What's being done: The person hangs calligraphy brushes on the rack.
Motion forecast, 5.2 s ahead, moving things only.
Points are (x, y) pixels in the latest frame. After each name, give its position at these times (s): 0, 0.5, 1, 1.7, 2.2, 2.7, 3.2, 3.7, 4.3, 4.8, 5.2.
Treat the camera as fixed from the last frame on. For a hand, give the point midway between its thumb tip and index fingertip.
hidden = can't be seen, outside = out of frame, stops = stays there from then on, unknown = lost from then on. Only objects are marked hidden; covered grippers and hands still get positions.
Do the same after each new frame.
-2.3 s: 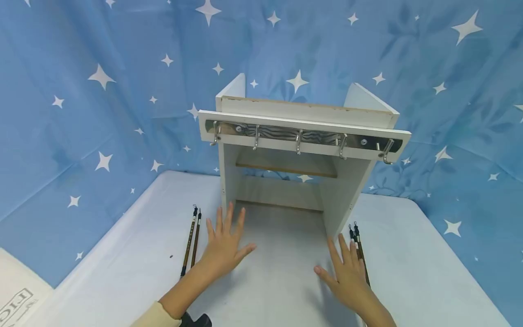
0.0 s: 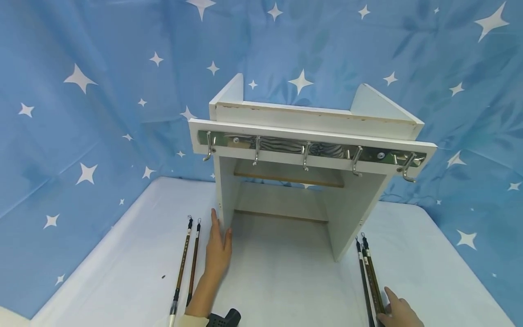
thick brown calligraphy brush with black cap: (373, 277) (378, 271) (384, 261) (407, 245) (408, 245) (419, 249) (421, 242) (402, 244) (403, 243) (404, 240) (399, 240)

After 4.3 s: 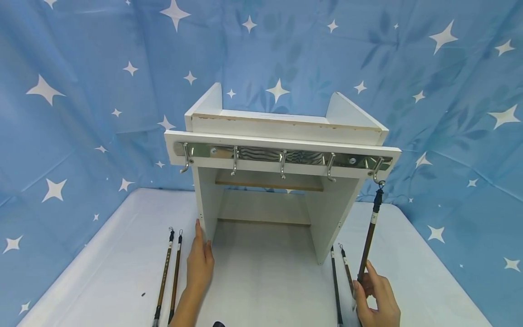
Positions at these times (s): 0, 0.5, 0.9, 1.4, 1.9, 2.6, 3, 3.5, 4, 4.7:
thick brown calligraphy brush with black cap: (368, 243) (365, 242) (364, 241) (362, 241) (336, 226) stops
reddish-brown calligraphy brush: (350, 280) (350, 280) (350, 280) (350, 280) (350, 280) (350, 280) (350, 280) (349, 282) (348, 284) (362, 250)
right hand: (366, 276) (364, 271) (364, 274) (363, 274) (363, 271) (357, 284) (360, 298) unknown

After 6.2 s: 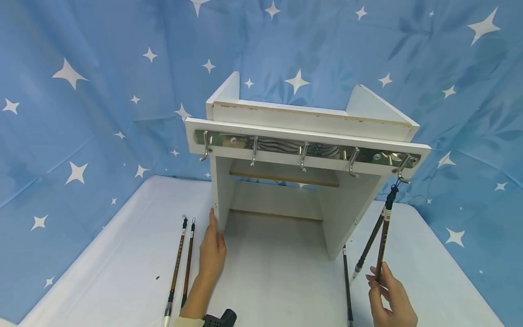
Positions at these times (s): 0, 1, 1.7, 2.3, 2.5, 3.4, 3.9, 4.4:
reddish-brown calligraphy brush: (383, 242) (356, 234) (352, 231) (351, 231) (352, 231) (343, 232) (338, 231) (325, 212)
right hand: (385, 277) (366, 276) (365, 272) (364, 274) (365, 272) (353, 275) (343, 276) (351, 280)

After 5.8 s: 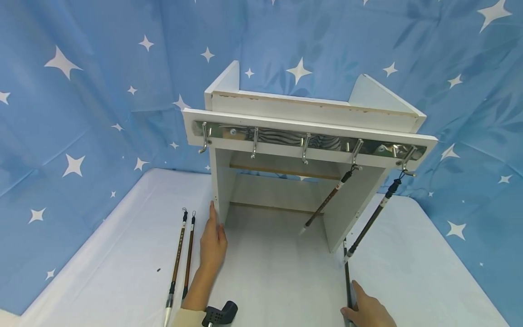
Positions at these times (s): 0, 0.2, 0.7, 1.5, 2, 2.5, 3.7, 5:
slim dark calligraphy brush: (347, 279) (347, 278) (349, 275) (363, 244) (379, 233) (372, 235) (339, 234) (300, 220)
right hand: (352, 301) (352, 301) (357, 289) (361, 273) (367, 269) (363, 270) (340, 273) (298, 262)

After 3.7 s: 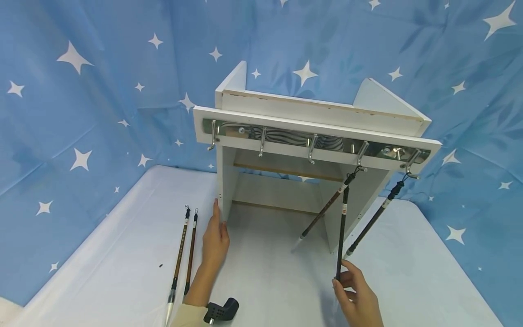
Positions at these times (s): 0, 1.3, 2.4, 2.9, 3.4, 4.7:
slim dark calligraphy brush: (342, 234) (305, 218) stops
right hand: (341, 273) (301, 260) stops

